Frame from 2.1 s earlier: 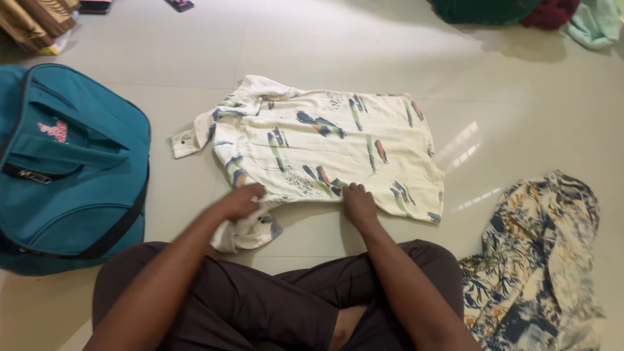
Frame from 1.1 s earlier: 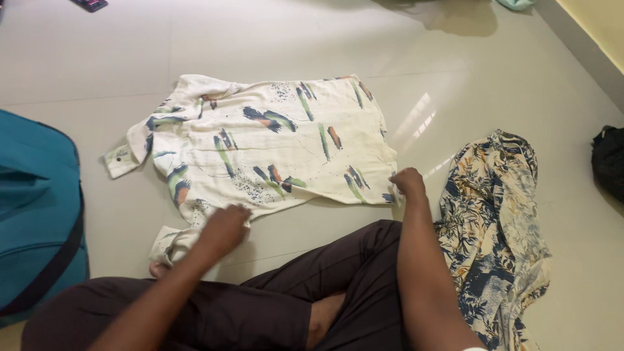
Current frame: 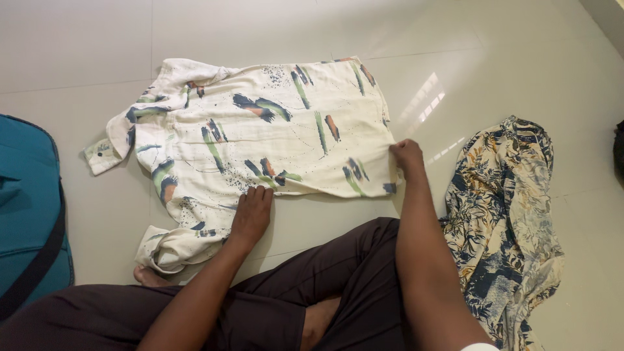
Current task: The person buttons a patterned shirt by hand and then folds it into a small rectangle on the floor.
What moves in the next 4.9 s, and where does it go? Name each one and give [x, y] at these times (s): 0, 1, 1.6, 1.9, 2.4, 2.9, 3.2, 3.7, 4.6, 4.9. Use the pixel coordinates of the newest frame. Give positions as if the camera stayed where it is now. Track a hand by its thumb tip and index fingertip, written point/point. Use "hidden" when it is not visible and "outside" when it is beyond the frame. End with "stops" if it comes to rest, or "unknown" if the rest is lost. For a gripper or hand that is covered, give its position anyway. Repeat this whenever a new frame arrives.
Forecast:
cream shirt with brushstroke pattern: [263, 134] [264, 130] [267, 132] [263, 134] [257, 138] [257, 139] [256, 139] [254, 140] [259, 145] [272, 143]
left hand: [264, 204]/[268, 195] [267, 206]/[274, 202] [270, 209]/[275, 208] [283, 214]/[279, 205] [284, 210]/[276, 205] [283, 210]/[275, 206] [283, 209]/[275, 206] [283, 209]/[274, 205] [277, 203]/[269, 200] [255, 192]/[230, 167]
right hand: [389, 147]/[393, 149] [395, 164]/[405, 151] [401, 187]/[412, 167] [405, 152]/[407, 153] [393, 140]/[397, 140] [398, 151]/[390, 130] [401, 129]/[400, 126] [378, 112]/[384, 108] [368, 124]/[373, 115] [350, 137]/[359, 117]

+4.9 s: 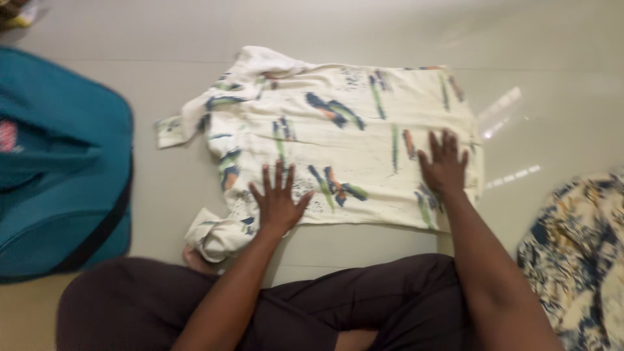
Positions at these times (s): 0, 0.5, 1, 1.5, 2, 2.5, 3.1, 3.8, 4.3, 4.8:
cream shirt with brushstroke pattern: [336, 146] [339, 150] [347, 172] [348, 160] [341, 160] [341, 161] [334, 154] [326, 153] [328, 156] [332, 164]
left hand: [311, 194]/[292, 164] [311, 197]/[289, 167] [263, 239]/[255, 224] [230, 141]/[220, 132] [217, 104]/[216, 110] [237, 105]/[210, 73] [229, 165]/[201, 148] [279, 183]/[257, 161] [258, 192]/[230, 167] [241, 198]/[234, 198]
right hand: [419, 153]/[433, 133] [370, 183]/[380, 164] [290, 276]/[278, 259] [273, 263]/[261, 233] [271, 276]/[265, 273] [268, 276]/[262, 273] [274, 247]/[266, 235] [455, 173]/[461, 180] [386, 200]/[380, 196] [319, 241]/[317, 227]

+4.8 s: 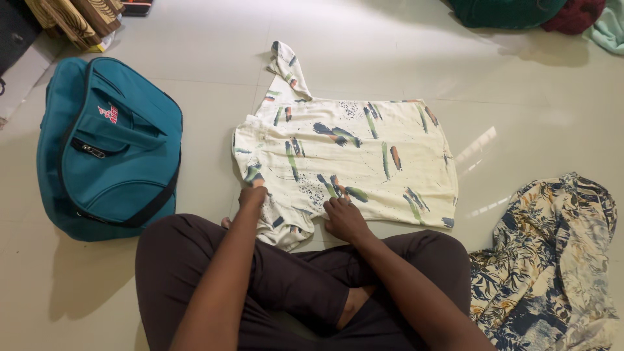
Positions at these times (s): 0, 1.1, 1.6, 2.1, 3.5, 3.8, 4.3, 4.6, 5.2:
cream shirt with brushstroke pattern: [339, 161] [337, 156] [341, 158] [341, 163] [331, 155] [329, 158] [329, 154] [327, 154] [333, 155]
left hand: [265, 190]/[258, 192] [261, 196]/[263, 196] [264, 195]/[272, 194] [254, 205]/[257, 201] [259, 171]/[254, 169] [252, 171]/[249, 170] [249, 179]/[238, 187] [253, 186]/[244, 188] [243, 186]/[233, 187]
right hand: [330, 220]/[328, 209] [412, 212]/[409, 211] [431, 209]/[430, 209] [435, 214]/[432, 217] [286, 249]/[274, 242] [388, 131]/[393, 126] [447, 172]/[447, 170] [430, 175]/[441, 166] [447, 182]/[447, 180]

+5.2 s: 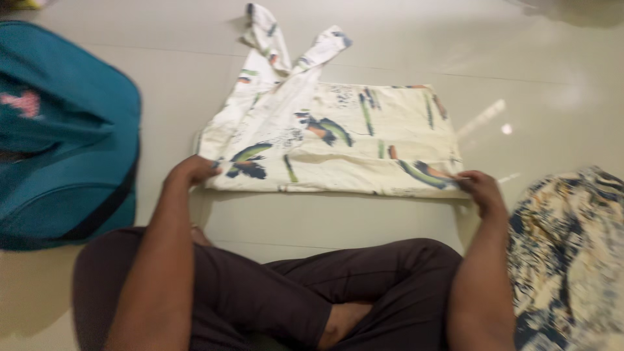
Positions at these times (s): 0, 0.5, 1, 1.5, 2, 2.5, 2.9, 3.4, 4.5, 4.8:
cream shirt with brushstroke pattern: [327, 139] [327, 142] [324, 136] [325, 140] [329, 143] [320, 137] [323, 137] [323, 138] [329, 154] [328, 153]
left hand: [221, 172]/[210, 172] [204, 164]/[195, 160] [300, 176]/[292, 147] [302, 177]/[292, 147] [272, 156]/[255, 137] [248, 147]/[233, 145] [245, 140]/[231, 133] [326, 177]/[323, 149] [272, 179]/[263, 169] [313, 98]/[309, 89]
right hand: [457, 178]/[458, 175] [466, 179]/[470, 178] [346, 175]/[351, 151] [433, 160]/[449, 143] [422, 167]/[417, 158] [425, 167]/[431, 162] [452, 154]/[456, 145] [413, 152]/[429, 134] [328, 183]/[339, 182] [318, 184]/[327, 181]

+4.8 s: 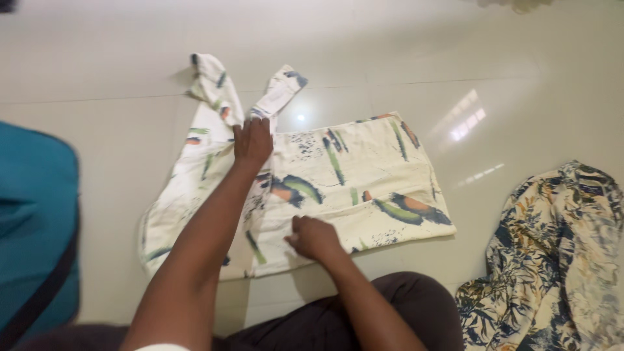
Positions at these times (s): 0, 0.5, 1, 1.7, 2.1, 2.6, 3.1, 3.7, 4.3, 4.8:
cream shirt with brushstroke pattern: [294, 197] [291, 193] [296, 206] [265, 253] [279, 235] [276, 227] [290, 205] [291, 195] [285, 197] [284, 194]
left hand: [270, 135]/[265, 126] [273, 78]/[270, 77] [263, 215]/[266, 196] [211, 281]/[184, 226] [192, 234]/[192, 226] [184, 222]/[174, 222] [195, 248]/[204, 238] [198, 234]/[201, 225] [216, 262]/[220, 254] [253, 205]/[231, 189]
right hand: [286, 239]/[297, 231] [291, 232]/[298, 221] [314, 212]/[326, 171] [276, 292]/[272, 287] [407, 267]/[419, 255] [376, 198]/[374, 192] [410, 226]/[406, 218] [400, 216]/[400, 206] [419, 210]/[412, 198] [411, 207]/[418, 188]

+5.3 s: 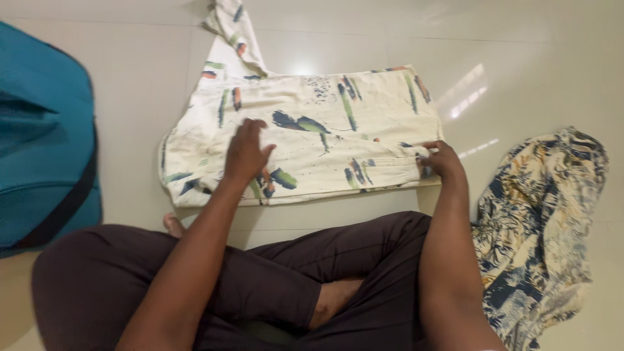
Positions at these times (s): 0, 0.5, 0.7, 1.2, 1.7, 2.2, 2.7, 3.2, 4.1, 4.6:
left hand: [273, 148]/[264, 129] [259, 194]/[263, 183] [252, 194]/[256, 182] [194, 186]/[185, 177] [206, 186]/[196, 184] [183, 174]/[176, 170] [286, 175]/[268, 140] [282, 182]/[264, 146] [251, 153]/[223, 129] [260, 152]/[233, 131]
right hand: [419, 163]/[425, 148] [418, 169]/[428, 164] [423, 167]/[433, 159] [280, 195]/[275, 182] [266, 191]/[266, 189] [320, 170]/[323, 164] [403, 145]/[422, 142] [336, 155]/[346, 127] [341, 138]/[353, 116] [398, 138]/[418, 123]

